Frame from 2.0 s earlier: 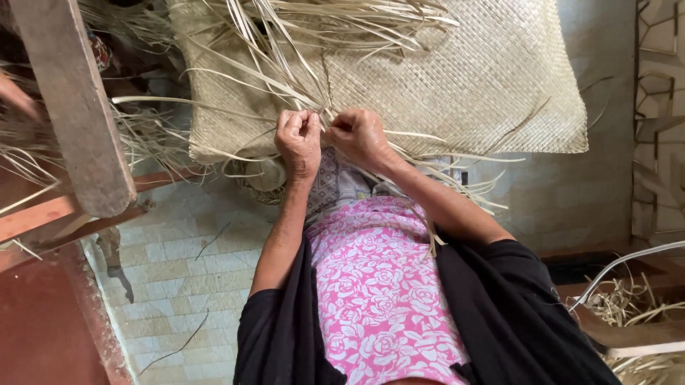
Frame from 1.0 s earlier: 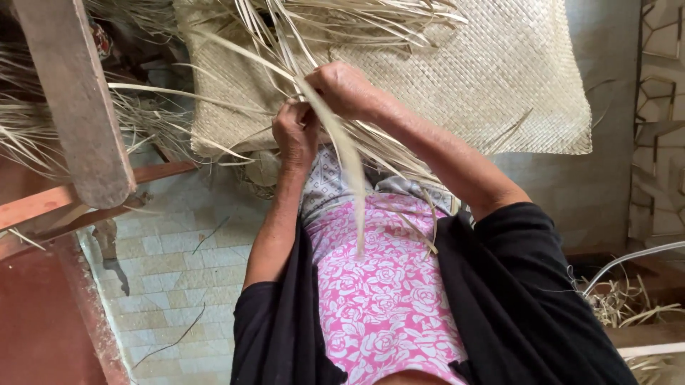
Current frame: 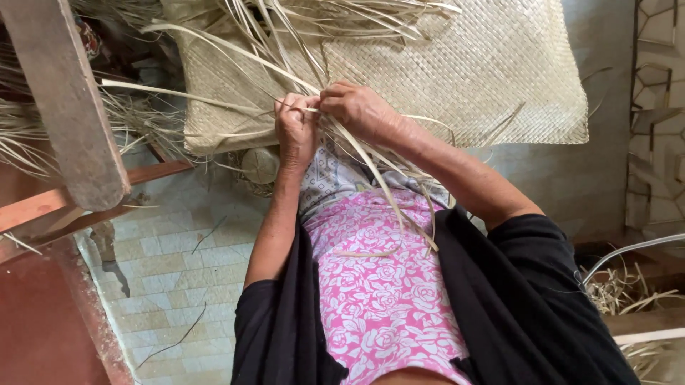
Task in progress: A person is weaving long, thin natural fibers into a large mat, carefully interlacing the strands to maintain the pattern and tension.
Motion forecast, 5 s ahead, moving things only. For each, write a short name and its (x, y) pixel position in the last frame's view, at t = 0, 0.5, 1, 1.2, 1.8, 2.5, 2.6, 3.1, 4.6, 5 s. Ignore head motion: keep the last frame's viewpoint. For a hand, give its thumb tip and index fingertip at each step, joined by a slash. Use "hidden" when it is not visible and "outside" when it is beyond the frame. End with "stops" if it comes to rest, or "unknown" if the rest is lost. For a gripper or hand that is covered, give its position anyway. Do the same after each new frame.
partly woven bunch of straw fibers: (320, 107) (321, 111) (323, 110) (332, 108) (328, 112) (331, 115) (329, 116) (326, 120) (331, 93) (331, 86)
left hand: (319, 100)/(322, 105) (333, 108)/(325, 114) (325, 109)/(317, 116) (326, 109)/(318, 112) (321, 106)/(315, 123) (326, 118)/(315, 123) (320, 120)/(309, 121) (312, 117)/(302, 122) (321, 100)/(307, 98) (314, 103)/(302, 105)
right hand: (324, 112)/(327, 116) (317, 106)/(326, 104) (312, 125)/(320, 132) (345, 182)/(364, 171) (339, 108)/(341, 111) (351, 127)/(362, 143) (351, 91)/(363, 107) (314, 158)/(340, 94) (342, 126)/(351, 120) (420, 58)/(421, 47)

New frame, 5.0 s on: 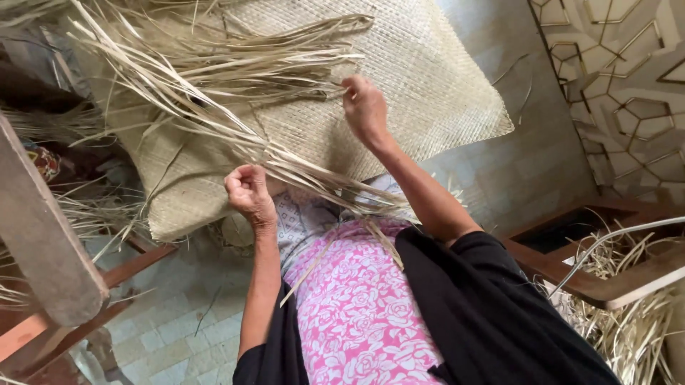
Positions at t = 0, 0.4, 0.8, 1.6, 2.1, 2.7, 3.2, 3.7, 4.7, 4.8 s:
single straw fiber strip: hidden (332, 84) (287, 166) (298, 151) (299, 175) (290, 177) (306, 170) (286, 176) (260, 158) (264, 132)
left hand: (257, 164)/(248, 168) (238, 178)/(243, 180) (256, 174)/(292, 151) (190, 171)/(192, 171) (300, 177)/(297, 173) (254, 175)/(257, 179) (189, 184)/(188, 171) (288, 183)/(284, 180) (240, 191)/(241, 193) (247, 177)/(247, 179)
right hand: (343, 94)/(340, 86) (345, 87)/(344, 86) (298, 171)/(300, 173) (339, 155)/(335, 154) (306, 175)/(308, 176) (341, 180)/(340, 180) (352, 178)/(348, 174) (291, 181)/(294, 179) (322, 69)/(315, 52) (307, 112)/(298, 105)

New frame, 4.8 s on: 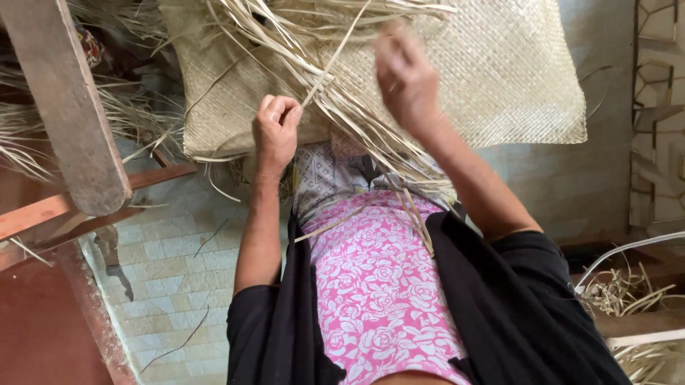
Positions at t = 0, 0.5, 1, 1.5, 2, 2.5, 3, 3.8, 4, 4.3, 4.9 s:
single straw fiber strip: (330, 66) (341, 70) (350, 47) (353, 46) (350, 43) (318, 56) (327, 56) hidden hidden hidden hidden
left hand: (299, 110)/(298, 112) (318, 99)/(314, 98) (320, 89)/(316, 90) (319, 96)/(313, 101) (311, 93)/(306, 92) (316, 90)/(311, 93) (313, 92)/(312, 93) (310, 95)/(309, 100) (319, 91)/(307, 100) (321, 94)/(310, 91) (319, 95)/(315, 94)
right hand: (379, 59)/(374, 48) (340, 126)/(346, 101) (312, 83)/(312, 87) (308, 88)/(315, 95) (304, 89)/(307, 92) (312, 98)/(320, 99) (327, 92)/(326, 91) (314, 89)/(303, 85) (313, 71)/(323, 83) (314, 74)/(323, 77) (307, 81)/(315, 84)

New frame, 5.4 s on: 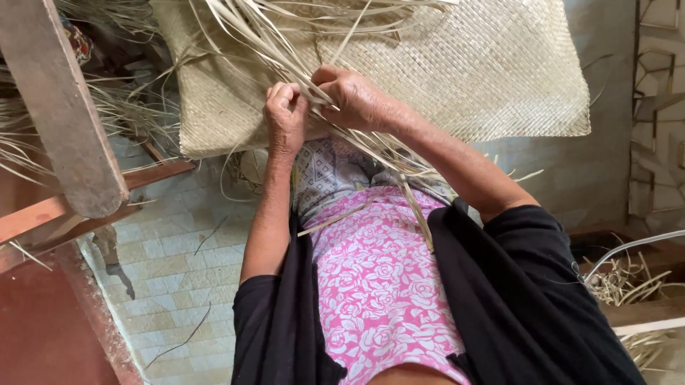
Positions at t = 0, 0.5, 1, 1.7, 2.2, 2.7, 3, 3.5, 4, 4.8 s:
partly woven bunch of straw fibers: (311, 97) (318, 101) (316, 98) (318, 93) (321, 99) (327, 107) (321, 107) (320, 99) (327, 97) (327, 97)
left hand: (311, 91)/(304, 100) (313, 94)/(304, 100) (317, 96)/(311, 99) (323, 85)/(314, 92) (316, 93)/(310, 101) (321, 91)/(313, 99) (269, 76)/(274, 82) (297, 98)/(286, 101) (294, 105)/(289, 109) (270, 109)/(272, 113)
right hand: (325, 109)/(316, 110) (331, 102)/(338, 105) (316, 95)/(316, 98) (317, 75)/(331, 81) (316, 110)/(335, 53) (331, 127)/(347, 99) (331, 130)/(348, 125) (331, 127)/(342, 127) (426, 44)/(426, 36) (455, 3)/(453, 5)

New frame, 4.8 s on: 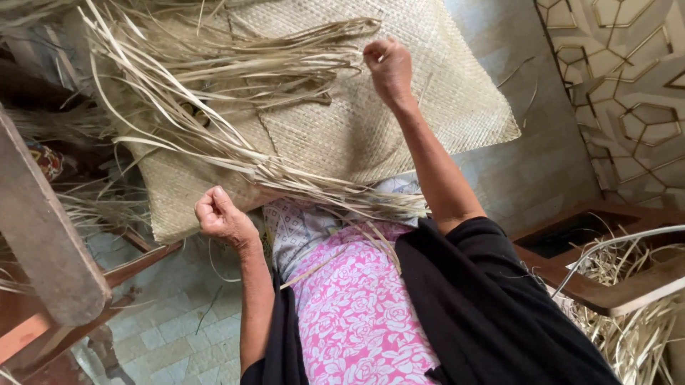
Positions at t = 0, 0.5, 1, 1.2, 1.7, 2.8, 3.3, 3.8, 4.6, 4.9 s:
single straw fiber strip: (348, 62) (322, 96) (289, 141) (272, 163) (255, 168) (264, 185) (319, 185) (314, 191) (295, 199) (320, 193)
left hand: (216, 190)/(220, 193) (204, 194)/(208, 195) (237, 189)/(242, 185) (274, 182)/(298, 162) (244, 167)/(253, 183) (238, 163)/(245, 171) (255, 173)/(242, 169) (265, 175)/(274, 189) (187, 213)/(207, 216) (316, 200)/(318, 194)

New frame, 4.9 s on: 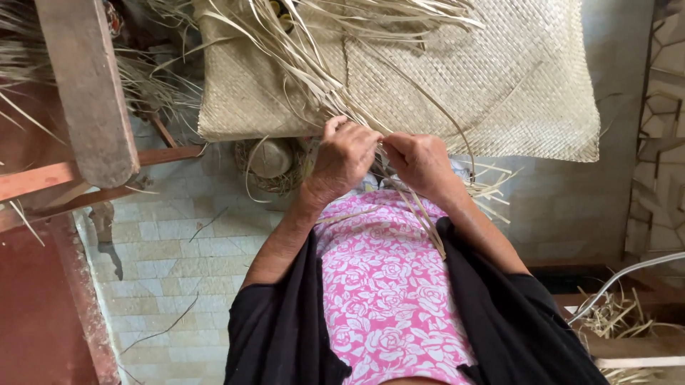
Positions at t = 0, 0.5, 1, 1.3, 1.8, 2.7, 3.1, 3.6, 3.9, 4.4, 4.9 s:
single straw fiber strip: (380, 137) (365, 134) (333, 126) (350, 138) (381, 145) (355, 138) (352, 145) (364, 140) (368, 142) (377, 157) (375, 160)
left hand: (374, 142)/(379, 137) (339, 113)/(341, 116) (266, 88)/(268, 92) (279, 92)/(289, 69) (368, 134)/(365, 135) (326, 130)/(326, 138) (320, 145)/(315, 153) (335, 134)/(337, 135) (361, 137)/(361, 142) (379, 160)/(381, 154) (375, 162)/(374, 162)
right hand: (386, 149)/(393, 156) (393, 154)/(387, 163) (409, 169)/(405, 172) (390, 154)/(387, 163) (391, 146)/(391, 150) (377, 144)/(378, 145) (379, 148)/(376, 153) (393, 147)/(395, 154) (375, 146)/(372, 146) (382, 160)/(381, 159) (373, 160)/(376, 159)

